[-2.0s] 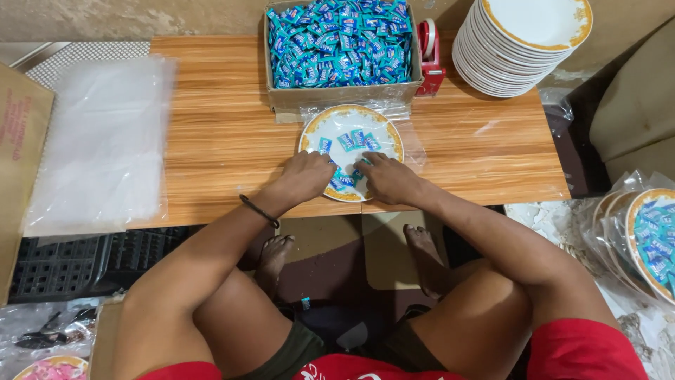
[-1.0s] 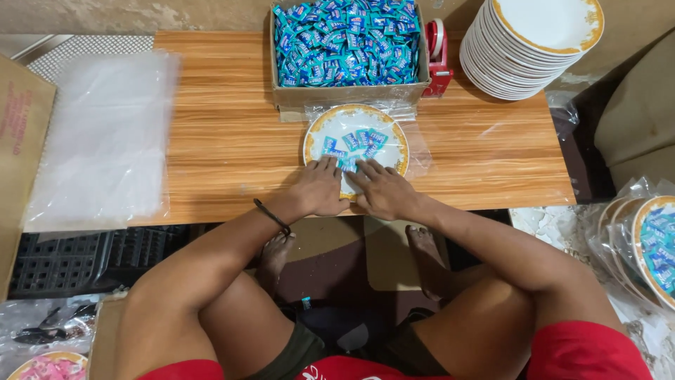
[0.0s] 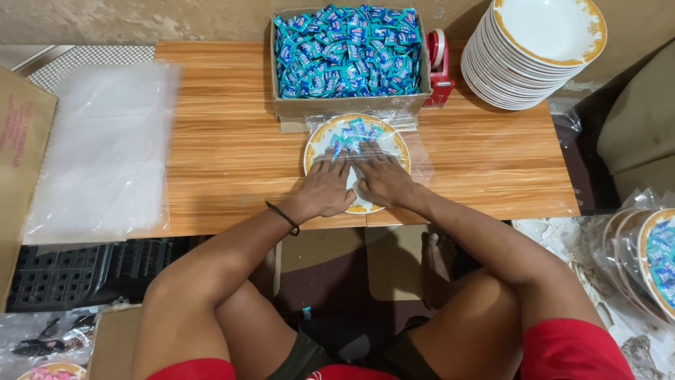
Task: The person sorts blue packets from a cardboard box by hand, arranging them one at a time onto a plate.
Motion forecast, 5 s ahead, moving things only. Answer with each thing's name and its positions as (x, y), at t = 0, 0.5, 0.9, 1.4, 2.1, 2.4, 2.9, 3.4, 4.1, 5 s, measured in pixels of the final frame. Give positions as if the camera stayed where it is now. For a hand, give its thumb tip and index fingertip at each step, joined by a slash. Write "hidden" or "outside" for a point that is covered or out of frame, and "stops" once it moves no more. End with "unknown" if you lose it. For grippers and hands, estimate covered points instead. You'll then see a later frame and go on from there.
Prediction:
small bunch of blue packets: hidden hidden hidden hidden hidden hidden (317, 52) (319, 51) (349, 199) (326, 182)
small bunch of blue packets: hidden hidden hidden hidden hidden hidden (382, 46) (393, 42) (369, 193) (364, 169)
left hand: (352, 191)/(346, 162) (352, 189)/(346, 158) (351, 190)/(343, 161) (346, 157)/(347, 161) (347, 78)/(320, 59) (329, 79)/(326, 72) (317, 55)/(316, 48) (319, 57)/(320, 61) (352, 193)/(342, 201) (323, 179)/(314, 188)
right hand: (363, 182)/(351, 154) (351, 177)/(349, 160) (358, 184)/(347, 155) (389, 125)/(378, 123) (367, 76)/(374, 48) (371, 69)/(367, 59) (384, 52)/(384, 37) (398, 42)/(394, 35) (376, 203)/(370, 191) (364, 211)/(357, 188)

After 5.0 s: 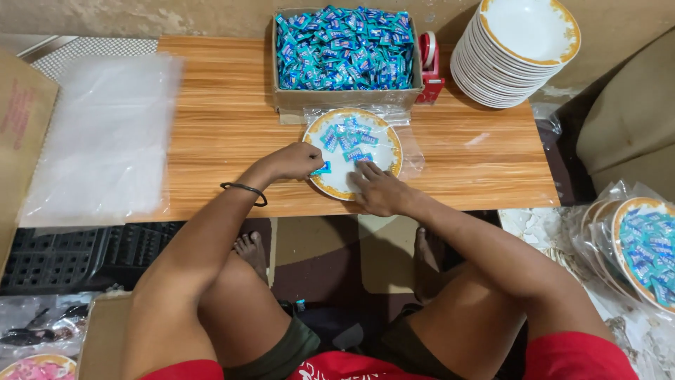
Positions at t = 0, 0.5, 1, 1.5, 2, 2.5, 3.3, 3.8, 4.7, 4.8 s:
small bunch of blue packets: (322, 168) (332, 172) (338, 171) (341, 171) (334, 163) (334, 163) (339, 164) hidden hidden hidden
left hand: (320, 164)/(310, 174) (329, 168)/(321, 176) (327, 170)/(325, 175) (323, 161)/(329, 157) (322, 161)/(318, 163) (303, 147)/(300, 149) (303, 148)/(298, 149) (302, 142)/(298, 143) (313, 77)/(314, 72) (312, 75)/(312, 74)
right hand: (358, 196)/(351, 176) (345, 183)/(350, 159) (361, 185)/(347, 162) (352, 182)/(346, 165) (349, 178)/(347, 162) (358, 181)/(353, 164) (355, 171)/(352, 160) (334, 179)/(333, 159) (370, 73)/(374, 58) (367, 69)/(379, 61)

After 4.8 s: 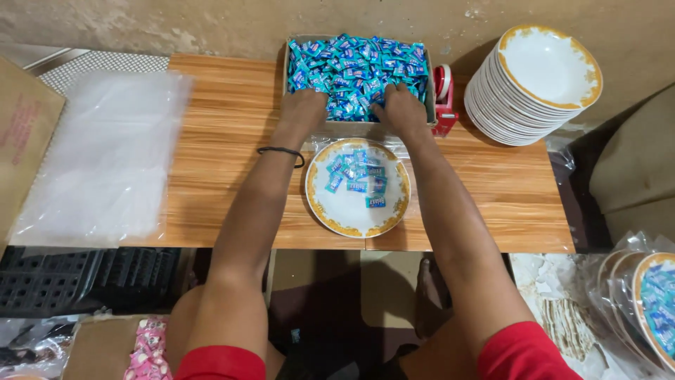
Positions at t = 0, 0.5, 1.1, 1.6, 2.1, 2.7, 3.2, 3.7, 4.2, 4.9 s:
blue candy packet: hidden hidden (332, 134) (333, 216) (323, 211) (335, 212) (350, 204) (354, 191) hidden hidden
blue candy packet: hidden hidden (385, 178) (375, 210) (372, 216) (371, 214) (375, 198) hidden hidden hidden
left hand: (320, 111)/(320, 109) (308, 110)/(312, 109) (326, 139)/(331, 128) (328, 217)/(333, 208) (318, 212)/(322, 205) (316, 209)/(321, 197) (349, 230)/(348, 215) (360, 222)/(355, 198) (359, 209)/(350, 183) (329, 163)/(323, 170)
right hand: (376, 108)/(390, 100) (399, 98)/(397, 99) (397, 172)/(393, 171) (384, 213)/(387, 209) (385, 232)/(381, 221) (386, 221)/(376, 214) (374, 229)/(369, 208) (372, 224)/(368, 195) (372, 221)/(366, 186) (415, 148)/(416, 149)

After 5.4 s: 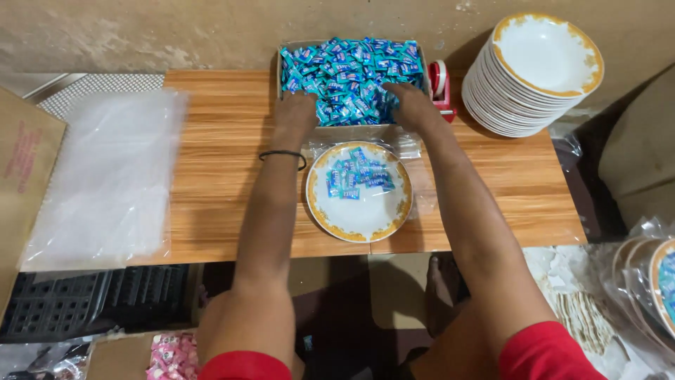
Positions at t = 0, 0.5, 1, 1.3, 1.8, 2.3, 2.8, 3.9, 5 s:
small bunch of blue packets: hidden hidden (312, 109) (308, 158) (286, 199) (292, 207) (305, 204) (303, 199) (335, 211)
small bunch of blue packets: hidden hidden (400, 109) (407, 155) (385, 201) (390, 210) (378, 218) (362, 215) (373, 213)
left hand: (314, 118)/(313, 101) (315, 111)/(320, 102) (312, 106)/(313, 100) (306, 161)/(309, 146) (286, 199)/(291, 193) (292, 209)/(296, 204) (305, 204)/(308, 200) (302, 199)/(307, 192) (327, 215)/(338, 204)
right hand: (397, 112)/(382, 85) (388, 106)/(384, 99) (396, 111)/(398, 112) (414, 169)/(413, 162) (393, 213)/(393, 205) (396, 214)/(388, 208) (392, 207)/(383, 203) (366, 223)/(364, 211) (383, 222)/(379, 206)

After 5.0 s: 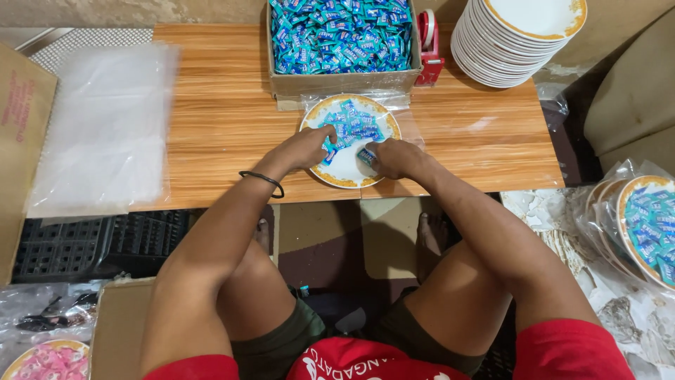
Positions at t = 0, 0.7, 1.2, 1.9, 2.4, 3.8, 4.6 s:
small bunch of blue packets: (329, 151) (349, 167) (348, 167) hidden hidden hidden hidden
left hand: (321, 154)/(331, 144) (336, 163)/(354, 144) (331, 168)/(332, 171) (350, 168)/(344, 148) (351, 172)/(346, 151) (316, 61)/(301, 33) (299, 41)/(299, 30)
right hand: (376, 163)/(371, 150) (380, 163)/(375, 151) (378, 158)/(372, 156) (360, 178)/(359, 146) (362, 168)/(366, 147) (344, 57)/(350, 38) (362, 39)/(358, 32)

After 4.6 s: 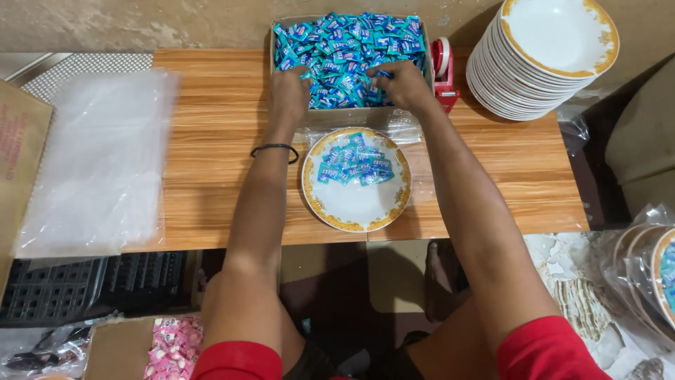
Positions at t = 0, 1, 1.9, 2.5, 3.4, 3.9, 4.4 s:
small bunch of blue packets: (306, 76) (330, 183) (324, 192) (328, 191) (336, 196) (337, 205) (337, 205)
small bunch of blue packets: (379, 76) (377, 194) (361, 214) (357, 208) (348, 203) (355, 201) (353, 209)
left hand: (306, 82)/(307, 70) (328, 192)/(336, 176) (324, 199)/(329, 185) (322, 198)/(331, 189) (319, 202)/(328, 199) (320, 196)/(331, 195) (304, 183)/(314, 183)
right hand: (374, 82)/(369, 74) (377, 198)/(373, 192) (375, 210)/(368, 208) (375, 212)/(368, 201) (358, 215)/(344, 201) (365, 207)/(359, 194) (368, 205)/(360, 194)

